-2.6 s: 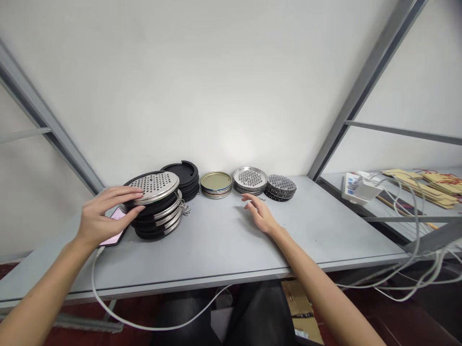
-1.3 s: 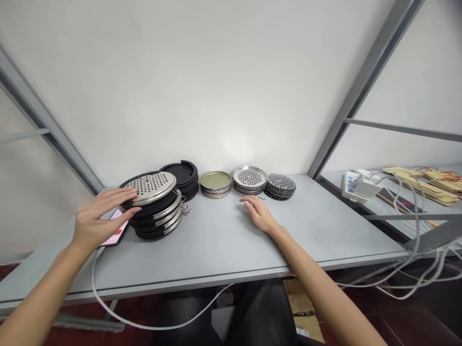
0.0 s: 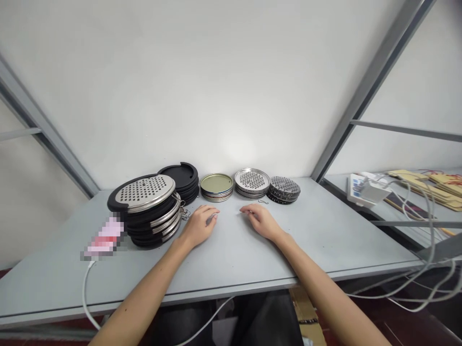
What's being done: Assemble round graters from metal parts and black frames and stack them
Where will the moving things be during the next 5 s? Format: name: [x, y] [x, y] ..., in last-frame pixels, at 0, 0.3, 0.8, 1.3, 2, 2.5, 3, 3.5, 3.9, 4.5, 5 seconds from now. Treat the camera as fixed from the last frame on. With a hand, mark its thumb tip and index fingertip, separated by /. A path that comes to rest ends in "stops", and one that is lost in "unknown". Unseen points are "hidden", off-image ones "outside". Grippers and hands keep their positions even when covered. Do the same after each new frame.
round metal tray with gold inside and blue underside: [217, 184] [217, 184] [217, 184] [218, 185] [235, 195] [229, 204] [230, 208] [227, 207] [229, 210] [232, 220] [233, 222]
left hand: [216, 216]/[221, 213] [216, 215]/[222, 213] [215, 214]/[220, 214] [216, 216]/[221, 216] [210, 213]/[215, 210] [209, 208]/[214, 201] [221, 217]/[224, 213] [216, 213]/[220, 210] [220, 221]/[223, 219] [228, 238]/[232, 233] [226, 234]/[226, 219]
right hand: [247, 213]/[240, 212] [249, 213]/[239, 211] [225, 197]/[218, 190] [226, 194]/[220, 193] [255, 193]/[252, 190] [247, 202]/[245, 201] [245, 207]/[242, 204] [243, 209]/[238, 208] [247, 205]/[239, 202] [244, 211]/[237, 209] [247, 209]/[237, 209]

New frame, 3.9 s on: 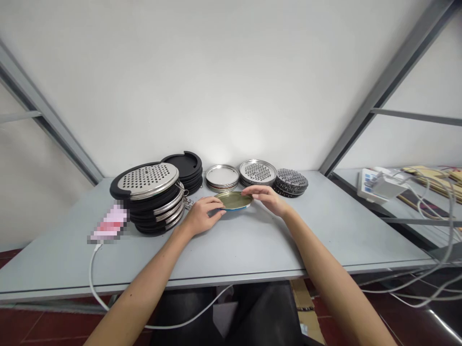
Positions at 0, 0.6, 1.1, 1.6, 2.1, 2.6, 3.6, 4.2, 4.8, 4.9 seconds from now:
round metal tray with gold inside and blue underside: [233, 201] [236, 211] stops
left hand: [224, 211]/[227, 209] [231, 229]/[235, 224] [229, 225]/[229, 210] stops
right hand: [252, 197]/[244, 193] [248, 202]/[241, 200] [251, 201]/[241, 200] [248, 201]/[242, 201] [252, 192]/[246, 190] [261, 187]/[257, 179] [281, 184]/[279, 179] [287, 183]/[282, 179] [298, 173]/[294, 170] [304, 171]/[300, 167]

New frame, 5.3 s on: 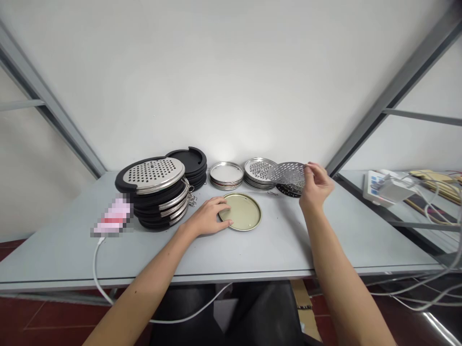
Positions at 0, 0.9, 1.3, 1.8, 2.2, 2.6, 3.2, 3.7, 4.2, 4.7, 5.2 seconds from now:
thin spiked metal disc: [288, 174] [242, 200] [240, 199] [239, 196] [238, 194] [238, 194] [241, 200] [242, 201] [242, 202] [243, 206] [243, 209]
left hand: [232, 222]/[233, 210] [229, 208]/[230, 205] [225, 203]/[228, 203] [221, 198]/[225, 199] [218, 194]/[222, 194] [218, 194]/[222, 194] [228, 205]/[231, 206] [229, 210]/[231, 211] [227, 211]/[230, 210] [234, 227]/[230, 195] [234, 230]/[231, 201]
right hand: [307, 168]/[304, 166] [255, 188]/[252, 187] [254, 194]/[252, 191] [255, 184]/[248, 189] [255, 186]/[246, 189] [254, 188]/[247, 190] [250, 190]/[248, 191] [252, 190]/[251, 188] [253, 194]/[251, 190] [253, 194]/[250, 192] [253, 198]/[247, 196]

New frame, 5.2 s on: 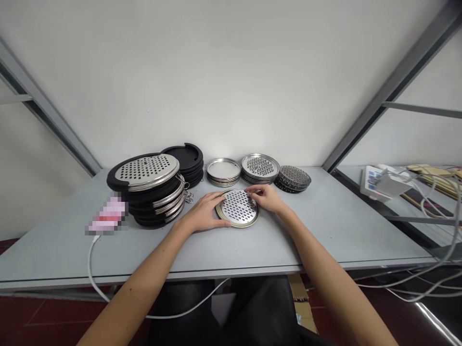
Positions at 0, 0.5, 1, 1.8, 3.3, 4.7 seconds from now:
thin spiked metal disc: [239, 206] [238, 208] [238, 208] [241, 211] [240, 215] [239, 214]
left hand: [230, 226]/[227, 198] [231, 227]/[227, 201] [232, 227]/[227, 204] [235, 226]/[232, 192] [236, 238]/[233, 197] [236, 239]/[232, 191]
right hand: [249, 194]/[244, 193] [246, 197]/[242, 196] [251, 193]/[245, 189] [242, 201]/[239, 197] [236, 205]/[232, 198] [240, 206]/[232, 189]

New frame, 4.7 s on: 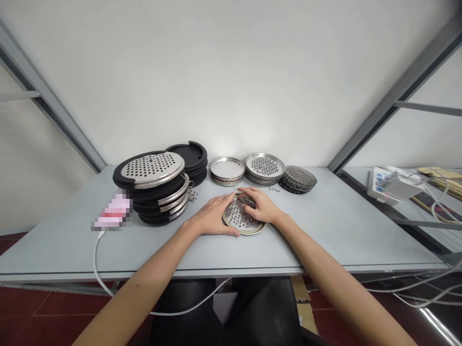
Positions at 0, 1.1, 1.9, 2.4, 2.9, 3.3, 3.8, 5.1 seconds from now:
right hand: [244, 206]/[236, 189] [242, 205]/[235, 193] [239, 202]/[232, 192] [245, 194]/[240, 185] [248, 195]/[245, 190] [251, 191]/[247, 189] [262, 184]/[258, 179] [275, 174]/[271, 173]

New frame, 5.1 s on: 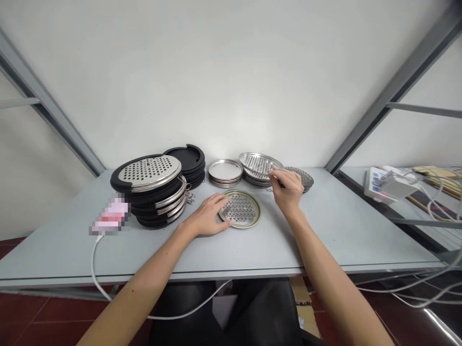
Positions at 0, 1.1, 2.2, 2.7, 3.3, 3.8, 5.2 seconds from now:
perforated silver metal lid: [261, 164] [237, 191] [239, 199] [239, 203] stops
left hand: [231, 223]/[231, 199] [228, 207]/[219, 179] [230, 209]/[225, 198] [230, 215]/[223, 191] [231, 228]/[228, 193] [230, 230]/[228, 193] [230, 221]/[229, 192]
right hand: [271, 175]/[267, 175] [255, 183]/[252, 181] [251, 192]/[253, 195] [251, 196]/[252, 199] [243, 220]/[238, 190] [242, 228]/[235, 191] [244, 198]/[243, 190]

